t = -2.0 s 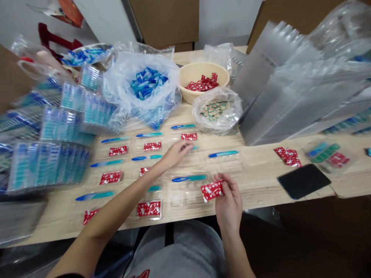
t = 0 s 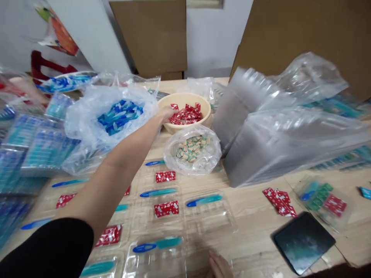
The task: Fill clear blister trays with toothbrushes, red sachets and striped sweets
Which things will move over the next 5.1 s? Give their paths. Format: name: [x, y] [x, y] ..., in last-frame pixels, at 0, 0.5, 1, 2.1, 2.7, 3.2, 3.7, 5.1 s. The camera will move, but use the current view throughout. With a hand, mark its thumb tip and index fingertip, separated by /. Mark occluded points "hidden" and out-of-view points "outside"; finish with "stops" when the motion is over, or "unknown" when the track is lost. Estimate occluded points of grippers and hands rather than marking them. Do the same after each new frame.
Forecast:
red sachet with white pattern: hidden [158, 162] [118, 277] outside stops
red sachet with white pattern: hidden [168, 158] outside [209, 222] stops
left hand: [181, 109]/[182, 108] [167, 155]/[171, 153] outside/[131, 266] [172, 235]/[167, 212] [183, 152]/[188, 152] [204, 164]/[193, 162] unknown
right hand: [212, 267]/[205, 259] [206, 272]/[205, 257] outside [205, 233]/[204, 224] [216, 262]/[215, 254] [220, 271]/[216, 265] [222, 273]/[217, 264] [180, 250]/[179, 236]

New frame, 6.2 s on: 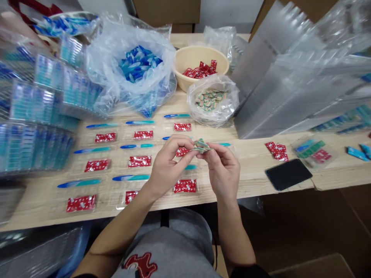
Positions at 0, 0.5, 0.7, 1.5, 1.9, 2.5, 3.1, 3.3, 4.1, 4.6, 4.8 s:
stack of green striped sweets: [201, 146] [199, 150] [198, 149] [211, 108] [218, 88] [216, 86] [218, 97] [217, 97] [222, 98] [217, 101] [219, 102]
left hand: [194, 151]/[193, 150] [193, 157]/[193, 155] [194, 157]/[193, 155] [212, 114]/[206, 108] [217, 87]/[213, 85] [215, 83]/[215, 84] [217, 91]/[218, 92] [214, 93]/[217, 93] [219, 99]/[223, 96] [213, 99]/[217, 99] [213, 95]/[218, 97]
right hand: [209, 151]/[208, 145] [206, 153]/[205, 147] [206, 155]/[205, 145] [211, 115]/[214, 107] [220, 90]/[222, 87] [219, 90]/[217, 78] [218, 102]/[221, 95] [217, 103]/[220, 94] [222, 105]/[225, 90] [216, 106]/[220, 93] [219, 106]/[223, 97]

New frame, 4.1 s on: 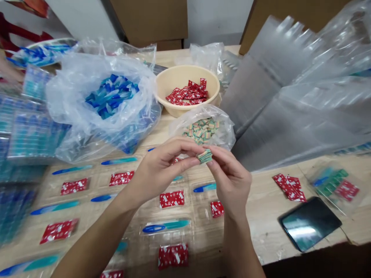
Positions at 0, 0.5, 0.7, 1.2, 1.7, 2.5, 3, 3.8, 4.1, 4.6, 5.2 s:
stack of green striped sweets: [205, 156] [198, 157] [203, 153] [229, 142] [230, 142] [226, 143] [213, 146] [218, 142] [213, 144] [219, 145] [213, 145]
small bunch of green striped sweets: hidden hidden hidden hidden hidden [205, 128] [209, 131] [205, 137] [202, 136] [202, 131] hidden
left hand: [199, 159]/[205, 154] [193, 157]/[198, 155] [193, 146]/[201, 145] [200, 139]/[200, 134] [199, 144]/[197, 148] [208, 132]/[206, 124] [213, 136]/[210, 130] [214, 140]/[212, 135] [212, 140]/[210, 136] [207, 134]/[210, 134] [210, 142]/[211, 139]
right hand: [207, 159]/[208, 146] [199, 161]/[201, 148] [205, 157]/[208, 147] [230, 146]/[233, 143] [231, 146]/[234, 142] [226, 147]/[227, 140] [214, 150]/[217, 141] [218, 148]/[221, 138] [214, 150]/[218, 136] [217, 149]/[223, 139] [212, 152]/[214, 136]

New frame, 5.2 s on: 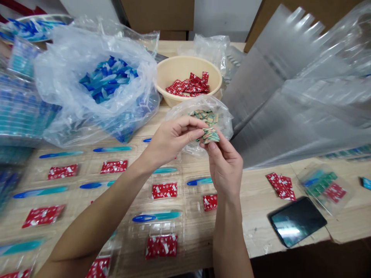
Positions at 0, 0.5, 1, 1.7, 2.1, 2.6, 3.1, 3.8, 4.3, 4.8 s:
stack of green striped sweets: [210, 136] [209, 137] [202, 140] [207, 147] [208, 149] [211, 156] [212, 159] [209, 159] [206, 159] [196, 160]
left hand: [208, 132]/[210, 129] [209, 134]/[207, 131] [206, 136]/[203, 135] [206, 153]/[207, 143] [203, 146]/[208, 144] [206, 157]/[208, 151] [205, 156]/[208, 154] [203, 158]/[208, 154] [200, 158]/[206, 155] [190, 159]/[196, 155]
right hand: [210, 143]/[212, 126] [208, 145]/[211, 124] [201, 149]/[207, 129] [203, 157]/[209, 139] [210, 154]/[207, 143] [213, 160]/[206, 153] [213, 163]/[206, 154] [212, 163]/[206, 158] [208, 164]/[201, 161] [197, 164]/[192, 152]

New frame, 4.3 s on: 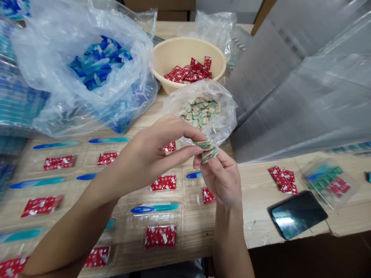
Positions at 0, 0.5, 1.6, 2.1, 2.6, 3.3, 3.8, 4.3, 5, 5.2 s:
stack of green striped sweets: [208, 151] [196, 151] [191, 145] [189, 146] [186, 155] [191, 153] [201, 145] [211, 143] [212, 142] [207, 140]
left hand: [200, 149]/[207, 146] [189, 150]/[196, 146] [140, 147]/[142, 146] [141, 146]/[141, 143] [143, 145]/[142, 141] [182, 141]/[190, 141] [195, 122]/[197, 123] [198, 119]/[198, 120] [200, 119]/[201, 123] [201, 125]/[200, 129]
right hand: [210, 156]/[201, 152] [197, 156]/[192, 143] [190, 150]/[189, 140] [189, 149]/[188, 139] [186, 158]/[187, 145] [192, 154]/[193, 141] [203, 148]/[204, 139] [211, 146]/[212, 140] [213, 145]/[214, 141] [211, 144]/[210, 138]

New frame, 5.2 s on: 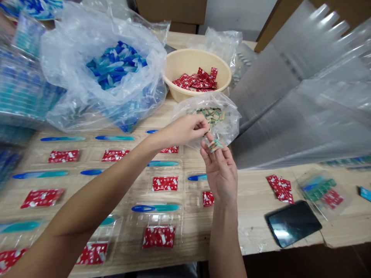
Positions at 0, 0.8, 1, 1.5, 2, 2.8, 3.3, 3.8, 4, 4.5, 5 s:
stack of green striped sweets: [214, 144] [214, 145] [215, 144] [217, 149] [224, 149] [198, 157] [143, 158] [138, 182] [139, 183] stops
left hand: [207, 130]/[207, 134] [204, 130]/[204, 134] [205, 134]/[206, 136] [208, 147]/[214, 148] [204, 126]/[209, 129] [191, 162]/[196, 156] [143, 163]/[146, 157] [137, 182]/[138, 181] [137, 181]/[139, 181] [137, 181]/[140, 181] [205, 121]/[207, 123]
right hand: [217, 148]/[216, 143] [215, 148]/[216, 142] [217, 148]/[217, 144] [215, 150]/[217, 146] [224, 150]/[223, 148] [198, 159]/[201, 148] [165, 169]/[163, 154] [162, 170]/[160, 160] [164, 171]/[161, 162] [165, 173]/[159, 164] [170, 168]/[163, 163]

